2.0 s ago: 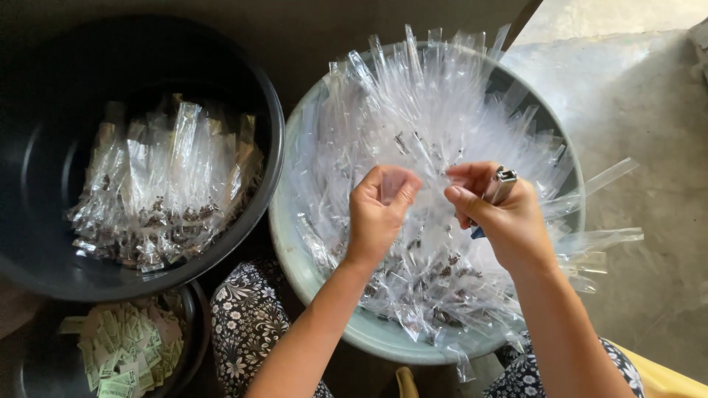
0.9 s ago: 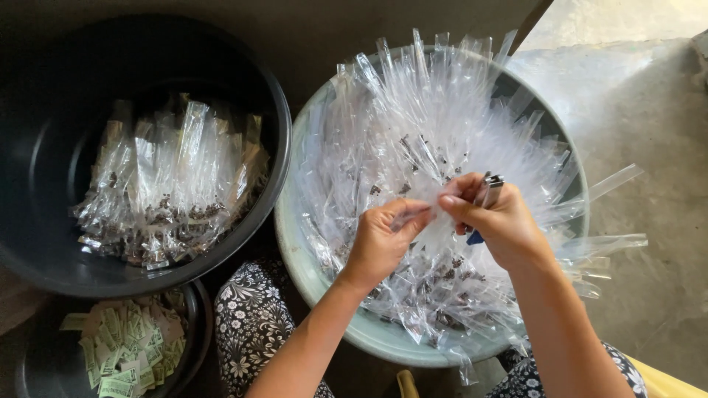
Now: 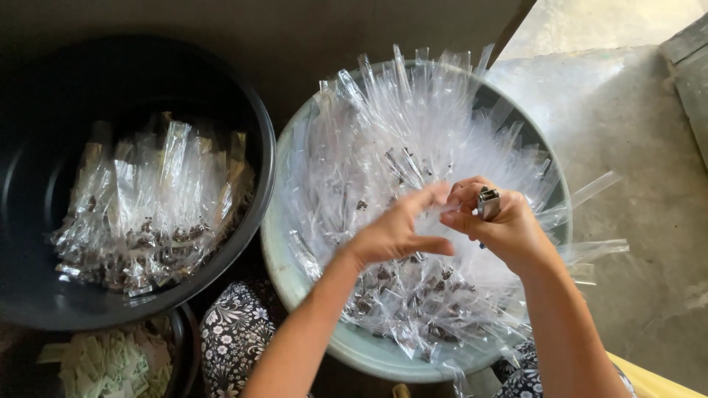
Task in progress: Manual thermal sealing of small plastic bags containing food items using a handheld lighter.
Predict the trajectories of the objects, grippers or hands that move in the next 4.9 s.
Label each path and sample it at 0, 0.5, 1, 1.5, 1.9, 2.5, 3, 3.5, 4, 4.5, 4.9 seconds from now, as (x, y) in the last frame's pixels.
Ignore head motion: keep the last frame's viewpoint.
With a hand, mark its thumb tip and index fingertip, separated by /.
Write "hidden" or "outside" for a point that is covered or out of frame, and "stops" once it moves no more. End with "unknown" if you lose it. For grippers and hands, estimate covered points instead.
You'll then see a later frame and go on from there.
metal stapler with blue ends: (488, 207) (463, 216) (498, 214) (482, 375) (467, 354) (522, 293) (680, 250) (643, 242) (553, 221) (625, 232) (594, 226)
bunch of clear plastic packets: (436, 227) (424, 223) (434, 288) (140, 206) (167, 214) hidden hidden hidden hidden hidden hidden
bunch of clear plastic packets: hidden hidden hidden hidden hidden hidden (586, 227) (550, 230) (496, 227) (541, 217) (517, 234)
left hand: (460, 258)/(451, 188) (421, 226)/(427, 257) (430, 305)/(424, 316) (147, 232)/(124, 221) (344, 286)/(338, 256) (463, 289)/(468, 319) (469, 195)/(459, 153) (452, 171)/(461, 177) (475, 250)/(490, 256) (427, 173)/(388, 174) (464, 184)/(476, 181)
right hand: (439, 220)/(448, 214) (436, 198)/(435, 188) (492, 177)/(485, 211) (479, 389)/(483, 391) (462, 367)/(474, 365) (488, 300)/(481, 288) (630, 219)/(638, 221) (596, 215)/(596, 220) (504, 207)/(506, 200) (567, 219)/(578, 216) (540, 218)/(567, 250)

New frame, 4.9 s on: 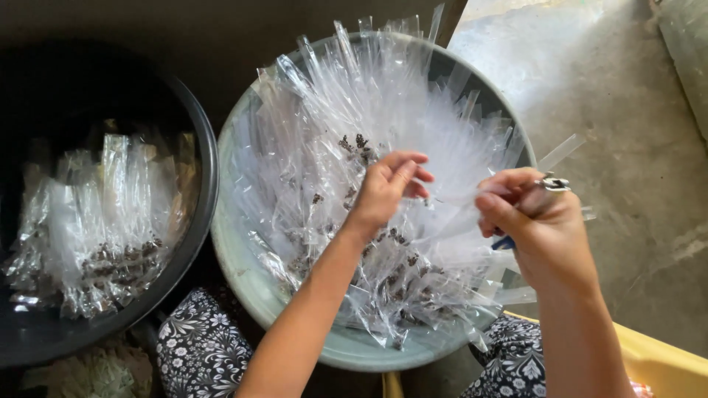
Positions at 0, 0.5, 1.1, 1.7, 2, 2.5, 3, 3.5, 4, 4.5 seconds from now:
metal stapler with blue ends: (535, 203) (509, 206) (565, 212) (485, 200) (476, 207) (469, 206) (436, 206) (576, 169) (505, 180) (562, 170)
bunch of clear plastic packets: (459, 219) (435, 231) (452, 230) (432, 224) (423, 226) (419, 239) (398, 243) (187, 191) (81, 231) hidden
left hand: (414, 167)/(426, 162) (389, 200)/(414, 207) (410, 270)/(398, 280) (377, 184)/(381, 165) (424, 246)/(428, 222) (408, 235)/(419, 263) (406, 247)/(407, 266) (186, 245)/(199, 244) (163, 210)/(123, 193) (444, 176)/(437, 179)
right hand: (481, 199)/(511, 232) (457, 202)/(458, 191) (503, 206)/(511, 196) (437, 205)/(444, 164) (429, 206)/(437, 200) (420, 217)/(423, 186) (432, 172)/(412, 200) (556, 138)/(552, 155) (481, 182)/(489, 192) (527, 166)/(529, 162)

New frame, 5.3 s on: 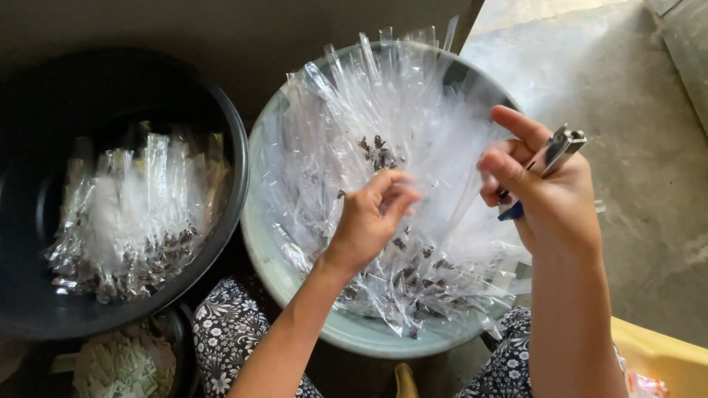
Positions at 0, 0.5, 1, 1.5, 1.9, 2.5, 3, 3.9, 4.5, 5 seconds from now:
metal stapler with blue ends: (545, 164) (524, 176) (502, 179) (487, 185) (471, 199) (477, 190) (444, 194) (528, 184) (434, 335) outside
bunch of clear plastic packets: (462, 205) (452, 207) (440, 204) (428, 207) (418, 220) (413, 235) (412, 240) (124, 207) hidden hidden
left hand: (416, 199)/(415, 188) (404, 183)/(393, 172) (419, 196)/(414, 175) (412, 202)/(420, 195) (417, 215)/(402, 157) (424, 225)/(435, 250) (413, 223)/(416, 251) (169, 217)/(129, 211) (397, 383)/(392, 315) (436, 397)/(453, 390)
right hand: (488, 159)/(495, 113) (469, 178)/(472, 178) (452, 177)/(455, 171) (439, 195)/(441, 186) (426, 222)/(426, 208) (431, 203)/(437, 195) (442, 167)/(412, 180) (509, 153)/(499, 179) (398, 338)/(414, 332) outside

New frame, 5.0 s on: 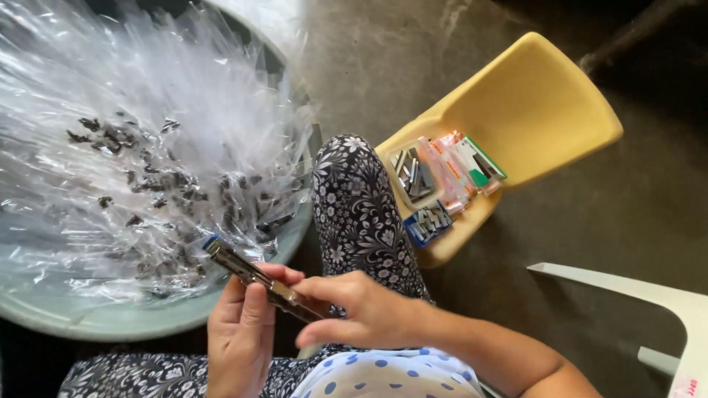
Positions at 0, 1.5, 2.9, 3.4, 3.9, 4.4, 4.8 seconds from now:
metal stapler with blue ends: (265, 283) (152, 326) (254, 328) (239, 306) (182, 125) outside (231, 41)
left hand: (255, 290)/(275, 273) (122, 332)/(193, 353) (251, 307)/(270, 289) (232, 285)/(256, 290) (163, 203)/(110, 161) (254, 149)/(234, 143) (111, 99)/(109, 101)
right hand: (304, 345)/(296, 310) (413, 207)/(422, 191) (271, 251)/(266, 250) (278, 238)/(251, 228) (188, 129)/(161, 118) outside (181, 47)/(183, 46)

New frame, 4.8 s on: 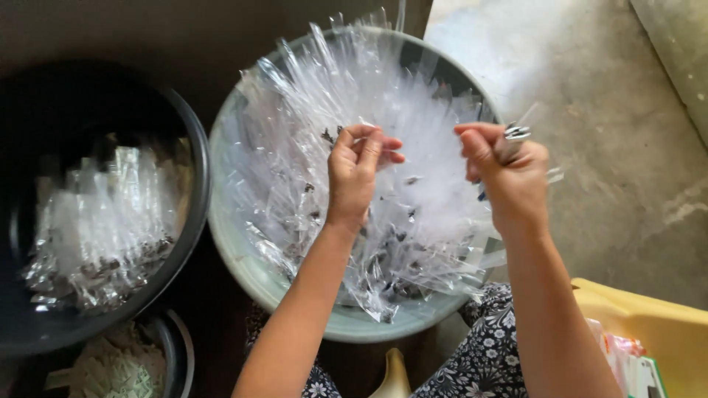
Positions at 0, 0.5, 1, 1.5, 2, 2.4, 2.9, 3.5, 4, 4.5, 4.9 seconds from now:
metal stapler with blue ends: (507, 148) (502, 151) (469, 184) (636, 177) (614, 163) (509, 160) (500, 168) (622, 187) (474, 177) (487, 166) (443, 173)
bunch of clear plastic packets: (440, 160) (444, 191) (430, 200) (535, 156) (520, 147) (461, 181) (443, 181) (505, 159) (423, 196) (411, 220) (402, 210)
left hand: (377, 133)/(373, 132) (391, 170)/(398, 173) (423, 187)/(413, 186) (422, 213)/(416, 194) (422, 163)/(420, 163) (441, 146)/(430, 116) (447, 194)/(441, 151) (388, 206)/(363, 188) (428, 190)/(429, 182) (422, 197)/(430, 226) (420, 208)/(418, 229)
right hand: (463, 133)/(461, 129) (462, 127)/(463, 122) (423, 188)/(424, 180) (588, 145)/(597, 151) (562, 133)/(567, 139) (464, 158)/(468, 126) (449, 167)/(453, 166) (562, 162)/(573, 162) (432, 183)/(429, 165) (460, 135)/(470, 119) (444, 133)/(428, 173)

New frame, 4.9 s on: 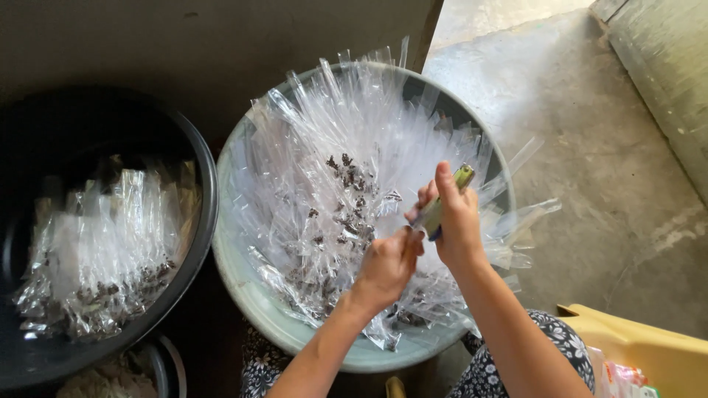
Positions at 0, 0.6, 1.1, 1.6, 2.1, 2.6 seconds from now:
metal stapler with blue ends: (442, 200) (539, 180) (536, 162) (592, 170) (459, 187) (481, 192)
bunch of clear plastic packets: (407, 238) (63, 217) (83, 245) hidden hidden hidden
bunch of clear plastic packets: hidden hidden hidden (507, 169) (424, 194) (439, 217)
left hand: (420, 234)/(418, 254) (87, 238)/(49, 234) (266, 179)/(258, 156) (404, 160)/(411, 157) (414, 177)/(407, 174) (404, 196)/(432, 226)
right hand: (444, 163)/(428, 200) (508, 167)/(513, 172) (503, 149)/(504, 153) (553, 142)/(553, 142) (419, 192)/(418, 169) (443, 197)/(429, 165)

